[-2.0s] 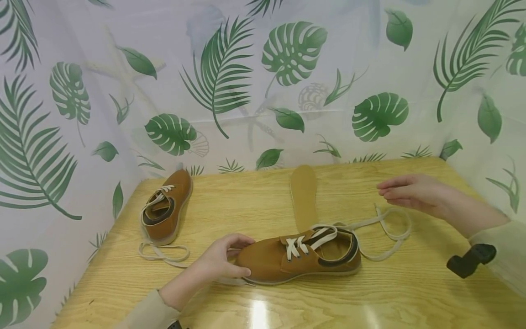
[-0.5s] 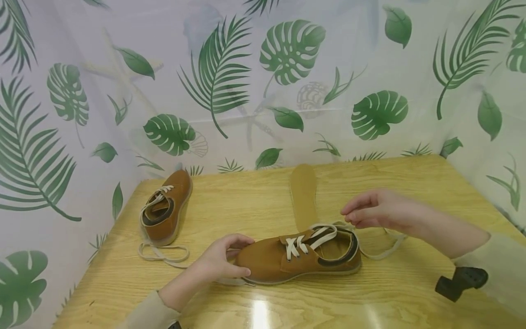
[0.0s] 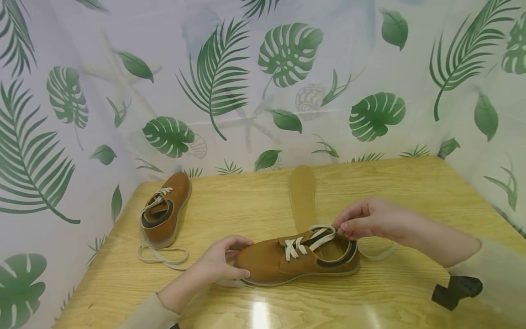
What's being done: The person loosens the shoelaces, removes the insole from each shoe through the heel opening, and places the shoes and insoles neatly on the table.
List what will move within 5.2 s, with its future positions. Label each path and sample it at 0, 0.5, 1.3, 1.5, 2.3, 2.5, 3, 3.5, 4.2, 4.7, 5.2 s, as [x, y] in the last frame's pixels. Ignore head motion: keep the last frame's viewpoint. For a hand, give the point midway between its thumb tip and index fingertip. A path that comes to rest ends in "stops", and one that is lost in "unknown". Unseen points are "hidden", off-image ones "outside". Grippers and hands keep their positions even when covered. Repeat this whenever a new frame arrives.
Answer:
right hand: [339, 223] [335, 225] [332, 234] [331, 239] [326, 245] [327, 248] [328, 242] [326, 241] [323, 242] [325, 244] [326, 245]

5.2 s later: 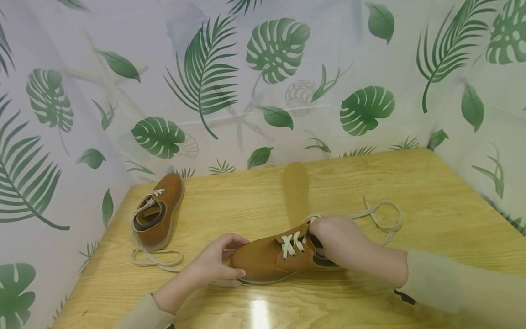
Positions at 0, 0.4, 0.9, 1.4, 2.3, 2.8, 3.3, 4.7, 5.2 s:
right hand: [320, 240] [320, 236] [319, 232] [319, 231] [319, 237] [326, 235] stops

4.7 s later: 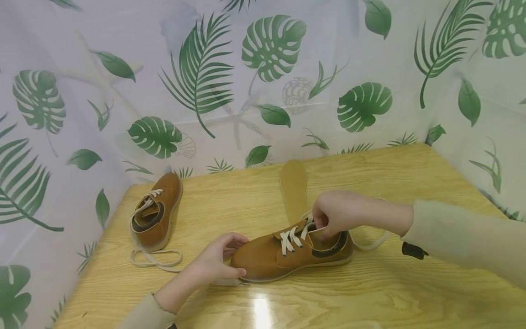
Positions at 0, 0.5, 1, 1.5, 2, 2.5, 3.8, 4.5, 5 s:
tan insole: [326, 242] [328, 242] [326, 240] [325, 237] [325, 235] [326, 231] [334, 225] [339, 223] [343, 222]
right hand: [326, 231] [326, 231] [322, 226] [324, 223] [324, 221] [325, 215] [341, 207] [347, 203] [355, 200]

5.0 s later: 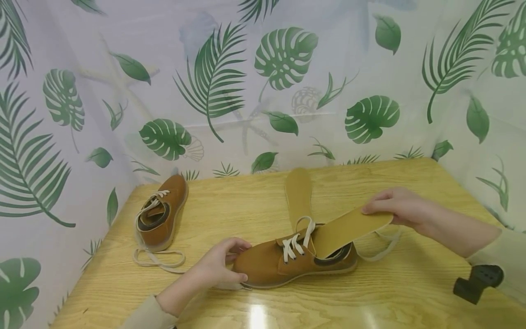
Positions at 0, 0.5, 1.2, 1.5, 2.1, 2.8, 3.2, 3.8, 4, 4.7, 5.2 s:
brown leather shoe with white laces: [293, 260] [294, 259] [294, 260] [294, 259] [293, 259] [293, 259] [293, 259] [286, 259] [284, 258] [283, 260] [281, 262]
tan insole: [348, 230] [353, 228] [359, 226] [360, 225] [364, 221] [370, 218] [374, 217] stops
left hand: [259, 254] [259, 254] [259, 254] [259, 254] [258, 253] [258, 253] [257, 252] [251, 248] [250, 247] [246, 239] [244, 233]
right hand: [360, 209] [367, 206] [377, 200] [381, 199] [387, 193] [396, 190] [401, 188] [407, 188] stops

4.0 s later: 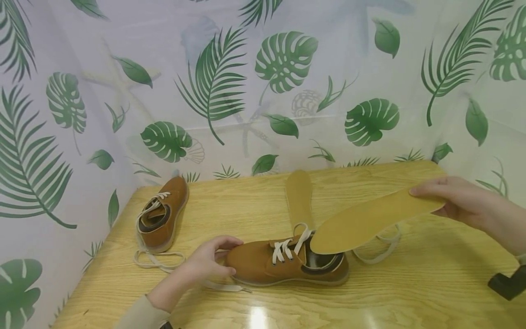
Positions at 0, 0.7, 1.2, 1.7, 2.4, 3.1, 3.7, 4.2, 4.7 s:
brown leather shoe with white laces: [285, 260] [284, 262] [282, 265] [281, 266] [281, 266] [281, 266] [281, 266] [280, 266] [276, 268]
tan insole: [374, 218] [374, 218] [374, 218] [376, 215] [378, 211] [375, 199] [374, 194] [369, 193] [364, 194]
left hand: [251, 249] [247, 242] [245, 235] [241, 234] [250, 261] [283, 275] [296, 276] [296, 278] [284, 278]
right hand: [406, 193] [407, 193] [406, 193] [407, 190] [410, 187] [408, 182] [406, 180] [400, 184] [394, 186]

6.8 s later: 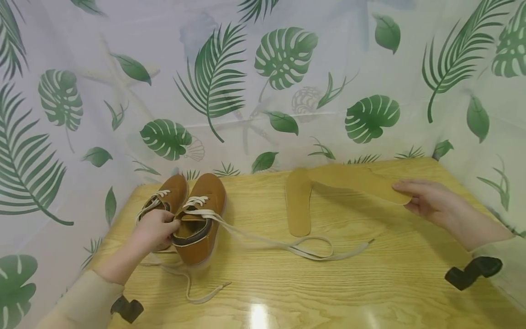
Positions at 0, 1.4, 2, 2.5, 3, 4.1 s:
tan insole: [358, 181] [354, 193] [346, 197] [338, 195] [333, 199] [334, 199]
left hand: [190, 223] [191, 211] [198, 210] [198, 210] [199, 207] [196, 211]
right hand: [391, 183] [377, 199] [362, 206] [353, 208] [346, 211] [355, 211]

